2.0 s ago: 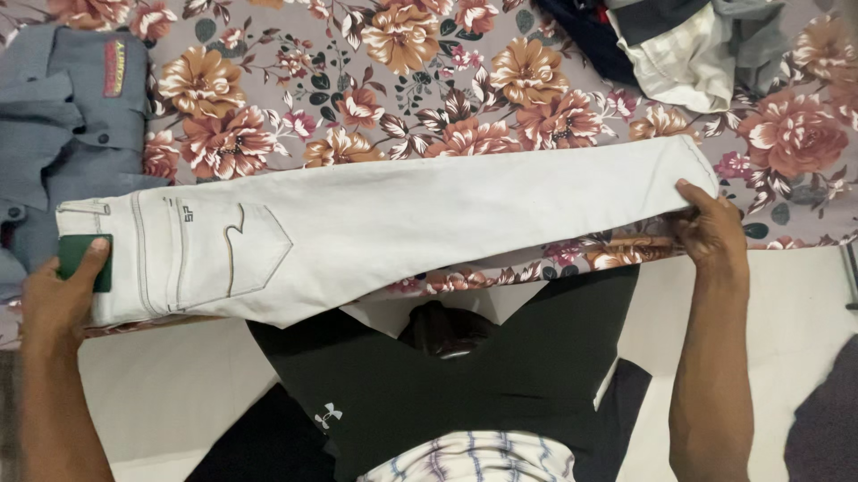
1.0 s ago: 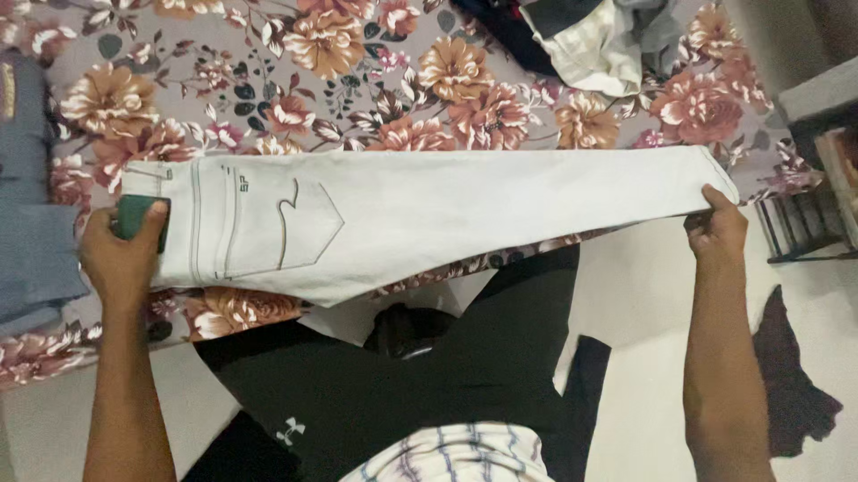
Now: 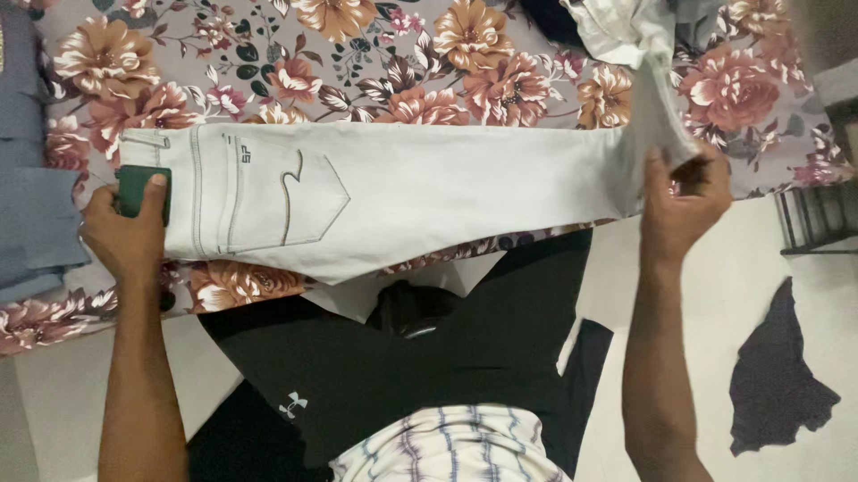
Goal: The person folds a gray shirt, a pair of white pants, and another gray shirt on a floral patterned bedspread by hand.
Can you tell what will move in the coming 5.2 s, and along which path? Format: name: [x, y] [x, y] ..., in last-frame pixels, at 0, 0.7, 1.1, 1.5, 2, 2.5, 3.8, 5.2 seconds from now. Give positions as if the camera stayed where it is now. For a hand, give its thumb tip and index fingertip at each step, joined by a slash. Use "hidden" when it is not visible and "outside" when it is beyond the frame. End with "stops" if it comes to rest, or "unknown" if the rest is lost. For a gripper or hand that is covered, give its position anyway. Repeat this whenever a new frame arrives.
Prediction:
white jeans: [402, 191] [356, 193] [349, 196] [353, 200] [359, 200] stops
right hand: [656, 152]/[678, 146] [413, 212]/[415, 185] [398, 229]/[396, 198] [397, 228]/[397, 203] [398, 237]/[405, 200] [490, 234]/[515, 191] [536, 223]/[544, 192] [560, 209]/[572, 180]

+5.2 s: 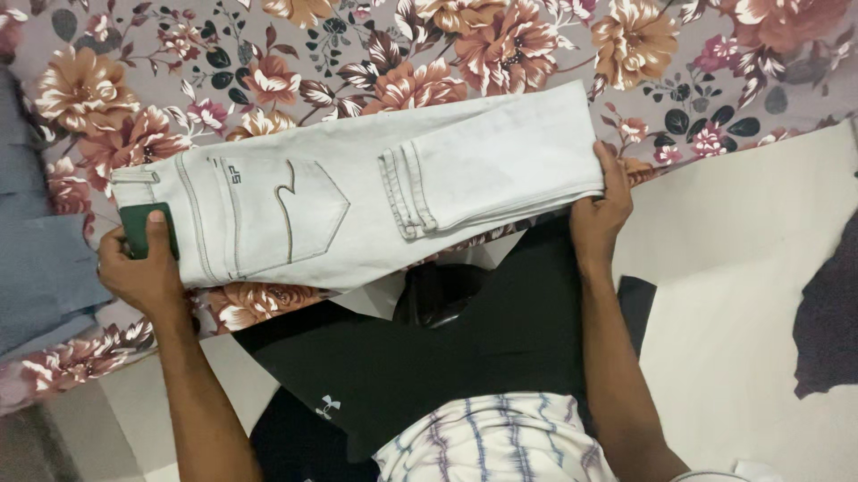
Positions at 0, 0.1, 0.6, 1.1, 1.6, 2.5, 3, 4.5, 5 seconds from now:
white jeans: [365, 194] [365, 194] [361, 192] [361, 198] [352, 197] [473, 142] [489, 136] [501, 146] [507, 150]
left hand: [159, 220]/[140, 230] [160, 219]/[138, 230] [154, 220]/[136, 235] [157, 223]/[150, 233] [110, 244]/[101, 184] [617, 106]/[578, 80] [514, 233]/[504, 198] [427, 252]/[405, 227] [421, 184]/[419, 188]
right hand: [588, 178]/[599, 143] [585, 187]/[599, 144] [579, 115]/[596, 67] [528, 123]/[558, 76] [528, 120]/[562, 73] [642, 94]/[601, 63] [669, 93]/[603, 63] [611, 153]/[603, 138] [610, 150]/[615, 122]

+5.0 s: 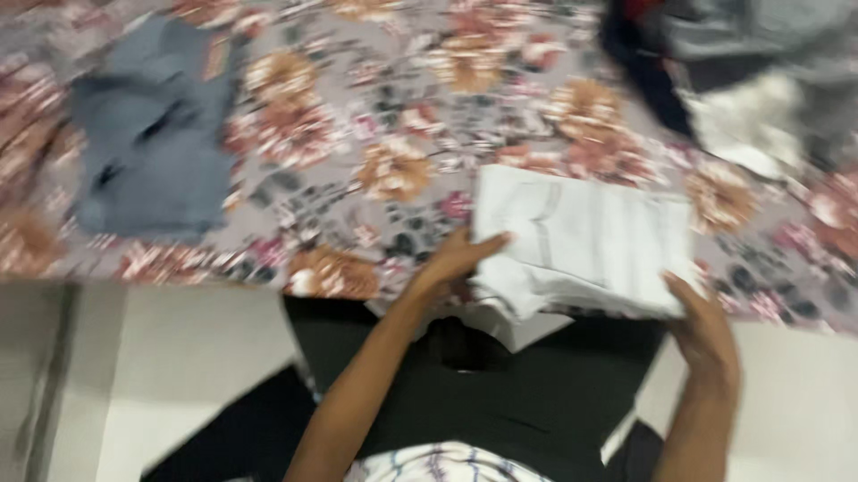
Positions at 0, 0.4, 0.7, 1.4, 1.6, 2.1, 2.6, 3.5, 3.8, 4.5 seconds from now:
white jeans: [581, 245] [569, 238] [457, 200] [124, 94] [139, 116] [130, 115] [133, 113] [157, 113] stops
left hand: [501, 243]/[495, 248] [444, 264]/[449, 232] [324, 274]/[333, 242] [125, 178]/[121, 180] [133, 186]/[136, 192] [138, 193]/[144, 198] [139, 192]/[145, 198] [166, 131]/[89, 110] [227, 145]/[155, 116] [201, 150]/[157, 132]
right hand: [672, 279]/[681, 259] [683, 266]/[681, 252] [570, 192]/[576, 186] outside [196, 69]/[215, 48] [270, 187]/[263, 144] [308, 232]/[304, 192] [325, 227]/[321, 193] [323, 219]/[320, 185] [319, 217]/[317, 182]

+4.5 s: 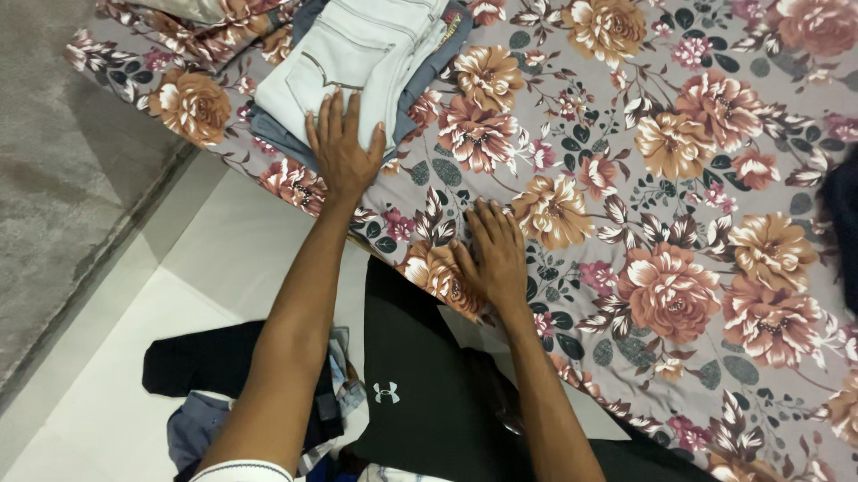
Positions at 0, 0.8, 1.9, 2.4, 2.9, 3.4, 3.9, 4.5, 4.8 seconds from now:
left hand: [379, 125]/[353, 92] [373, 165]/[343, 125] [404, 180]/[386, 147] [309, 338]/[281, 322] [359, 407]/[345, 397] [351, 298]/[339, 280] [546, 288]/[549, 272] [544, 288]/[547, 272] [552, 313]/[553, 283]
right hand: [455, 240]/[470, 208] [445, 228]/[462, 195] outside [416, 338]/[419, 306] [375, 302]/[379, 249] [385, 349]/[391, 294] [505, 384]/[508, 360] [595, 371]/[603, 364] [595, 369]/[598, 361]

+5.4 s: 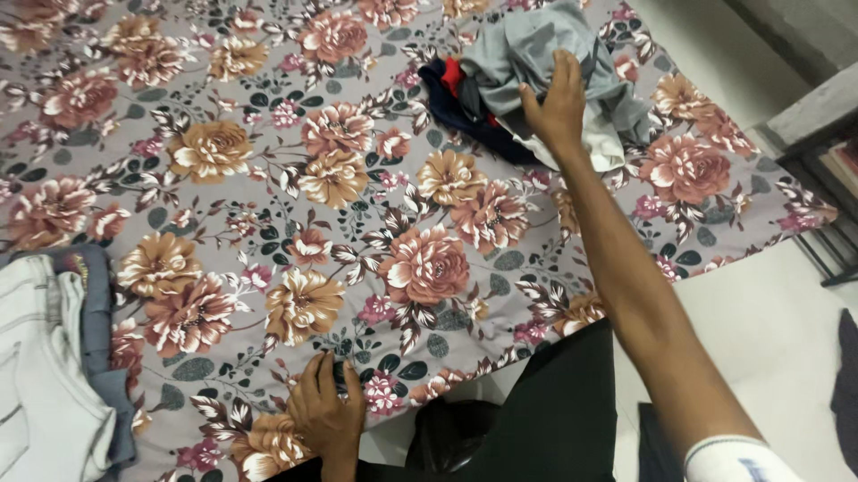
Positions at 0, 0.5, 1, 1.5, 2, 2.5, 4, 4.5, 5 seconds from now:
gray polo shirt with dark collar: [543, 60] [517, 31] [558, 71] [486, 244] [355, 274] [331, 350] [380, 370] [321, 302] [276, 469]
left hand: [344, 364]/[328, 354] [344, 361]/[330, 354] [358, 321]/[321, 288] [326, 194]/[332, 183] [94, 283]/[72, 252] [315, 394]/[268, 375] [127, 472]/[88, 456] outside unknown
right hand: [522, 91]/[555, 56] outside outside [574, 46]/[547, 54] [538, 242]/[503, 190] [391, 282]/[389, 259] [605, 132]/[572, 131] [542, 142]/[540, 54] [637, 87]/[624, 68]

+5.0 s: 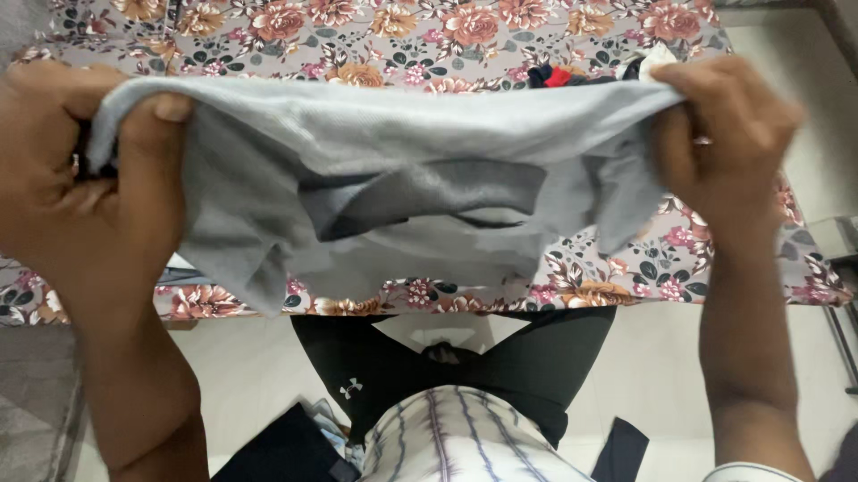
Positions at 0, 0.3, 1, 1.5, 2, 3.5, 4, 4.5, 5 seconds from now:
gray polo shirt with dark collar: [409, 187] [372, 191] [385, 223] [424, 220] [458, 165] [436, 200] [432, 190] [418, 194] [424, 196]
left hand: [159, 128]/[147, 127] [142, 146]/[124, 140] [126, 113]/[119, 122] [174, 216]/[138, 197] [255, 81]/[243, 93] [341, 321]/[341, 316] [324, 306]/[327, 305] [325, 285]/[327, 280] [399, 308]/[394, 294]
right hand: [679, 97]/[668, 79] [647, 104]/[642, 97] [580, 207]/[581, 179] [758, 129]/[744, 105] [678, 37]/[683, 29] [532, 318]/[532, 302] [527, 309]/[530, 297] [461, 258]/[465, 247] [362, 193]/[374, 183]

